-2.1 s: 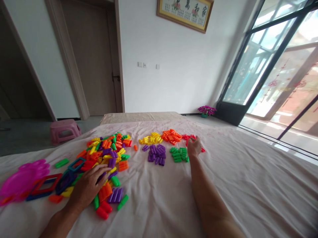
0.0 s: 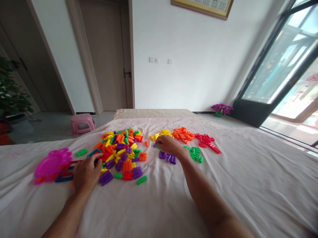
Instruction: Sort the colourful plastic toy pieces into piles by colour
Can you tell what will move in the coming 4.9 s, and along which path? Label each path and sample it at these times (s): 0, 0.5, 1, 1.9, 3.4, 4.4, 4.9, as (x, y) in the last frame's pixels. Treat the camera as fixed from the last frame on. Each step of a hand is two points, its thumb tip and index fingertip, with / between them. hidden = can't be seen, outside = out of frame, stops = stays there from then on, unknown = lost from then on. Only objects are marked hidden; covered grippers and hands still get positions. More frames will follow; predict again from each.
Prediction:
small green peg: (158, 145) (169, 144) (178, 144) stops
orange ridged block: (143, 157) (143, 157) (142, 158) (184, 129) hidden hidden hidden
wide purple ridged block: (137, 173) (137, 173) (137, 173) (137, 173) (162, 149) hidden hidden
narrow purple block: hidden hidden hidden (136, 161) (136, 161) (137, 160) (142, 158)
right hand: (160, 146)/(156, 146) (184, 141)/(181, 142) (143, 158)/(143, 155) (182, 133)/(183, 128) (163, 145)/(161, 146) (139, 165)/(137, 159) (145, 154)/(142, 156)

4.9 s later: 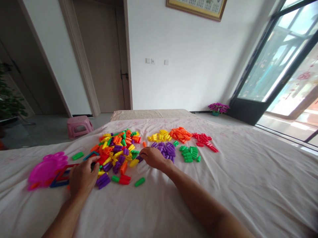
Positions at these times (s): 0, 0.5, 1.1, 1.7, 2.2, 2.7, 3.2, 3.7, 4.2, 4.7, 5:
narrow purple block: (140, 159) (146, 158) (147, 157) (148, 156) (148, 156) (148, 156) (148, 156) (148, 156) (148, 156) (148, 156) hidden
green tube piece: (140, 182) (140, 182) (140, 182) (138, 184) (134, 163) (142, 151) (138, 158) (157, 143) hidden hidden hidden
right hand: (142, 155)/(140, 157) (149, 154)/(146, 155) (140, 178)/(137, 172) (140, 186)/(139, 183) (137, 165)/(133, 162) (143, 153)/(141, 152) (141, 160)/(139, 158) (159, 145)/(157, 144) (179, 138)/(178, 139) (149, 156)/(143, 154) (148, 158)/(139, 156)

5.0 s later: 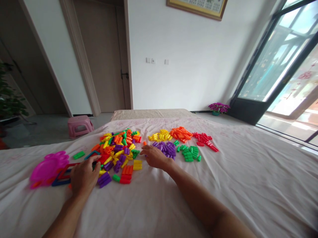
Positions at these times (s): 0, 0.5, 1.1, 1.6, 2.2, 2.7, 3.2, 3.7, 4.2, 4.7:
green peg piece: (136, 151) (135, 151) (136, 148) (136, 148) (138, 146) (139, 146) (140, 147) (141, 146) (139, 149) (139, 150)
right hand: (148, 157)/(140, 155) (144, 160)/(136, 157) (145, 160)/(137, 157) (143, 161)/(134, 156) (144, 158)/(136, 152) (145, 157)/(137, 151) (145, 156)/(139, 153) (146, 153)/(140, 151) (146, 156)/(139, 154) (145, 157)/(139, 156)

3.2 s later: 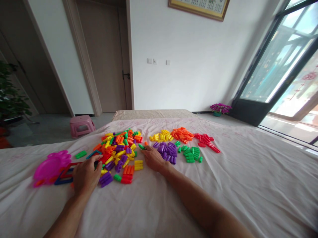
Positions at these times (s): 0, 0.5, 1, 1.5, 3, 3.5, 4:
green peg piece: (142, 147) (142, 146) (141, 149) (141, 150) (171, 133) hidden hidden
right hand: (147, 156)/(140, 153) (147, 153)/(141, 151) (147, 156)/(141, 154) (147, 157)/(140, 156) (173, 133)/(172, 132) (185, 139)/(184, 141) (146, 156)/(143, 155)

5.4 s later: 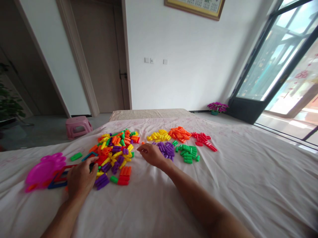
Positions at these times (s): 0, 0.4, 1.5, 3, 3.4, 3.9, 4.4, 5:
red ridged block: (124, 180) (124, 180) (124, 180) (124, 180) (116, 187) (124, 174) (147, 140) (160, 134)
right hand: (143, 153)/(138, 151) (131, 177)/(126, 171) (126, 175)/(124, 170) (140, 156)/(134, 156) (119, 193)/(113, 186) (127, 177)/(120, 171) (146, 141)/(145, 142) (160, 134)/(160, 135)

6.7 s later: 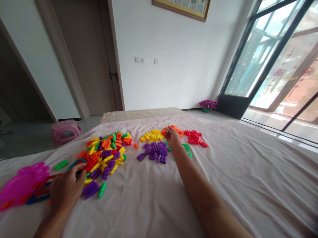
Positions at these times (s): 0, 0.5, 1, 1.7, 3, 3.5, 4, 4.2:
small orange peg: (136, 146) (136, 146) (136, 146) (163, 132) hidden hidden hidden hidden
right hand: (168, 131)/(169, 128) (135, 153)/(133, 147) (134, 153)/(136, 151) (161, 134)/(163, 129) (143, 152)/(144, 153) stops

